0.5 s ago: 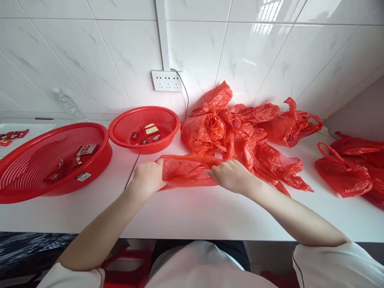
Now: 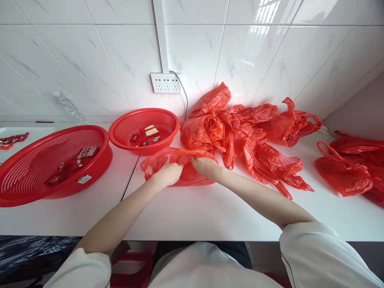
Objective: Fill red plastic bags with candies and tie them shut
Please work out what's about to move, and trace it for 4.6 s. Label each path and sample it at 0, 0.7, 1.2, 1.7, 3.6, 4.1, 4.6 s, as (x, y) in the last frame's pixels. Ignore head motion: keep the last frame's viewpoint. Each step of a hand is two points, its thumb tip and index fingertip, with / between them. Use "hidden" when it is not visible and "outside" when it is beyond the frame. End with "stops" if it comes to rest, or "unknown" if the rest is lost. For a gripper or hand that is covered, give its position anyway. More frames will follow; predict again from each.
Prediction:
red plastic bag: (181, 166) (177, 175) stops
red perforated plastic basket: (144, 130) (144, 130) (145, 130) (173, 117) (215, 88) (66, 170) (57, 172)
red perforated plastic basket: (55, 163) (55, 163) (55, 163) (55, 163) (51, 163) (111, 143) (150, 130)
left hand: (176, 173)/(181, 175) (176, 171)/(175, 168) (154, 152)/(155, 152) (163, 162)/(167, 146) (125, 158)/(96, 151) unknown
right hand: (199, 164)/(195, 165) (192, 178)/(190, 170) (180, 164)/(176, 164) (201, 143)/(197, 141) (237, 136)/(239, 132) (159, 161)/(156, 159) unknown

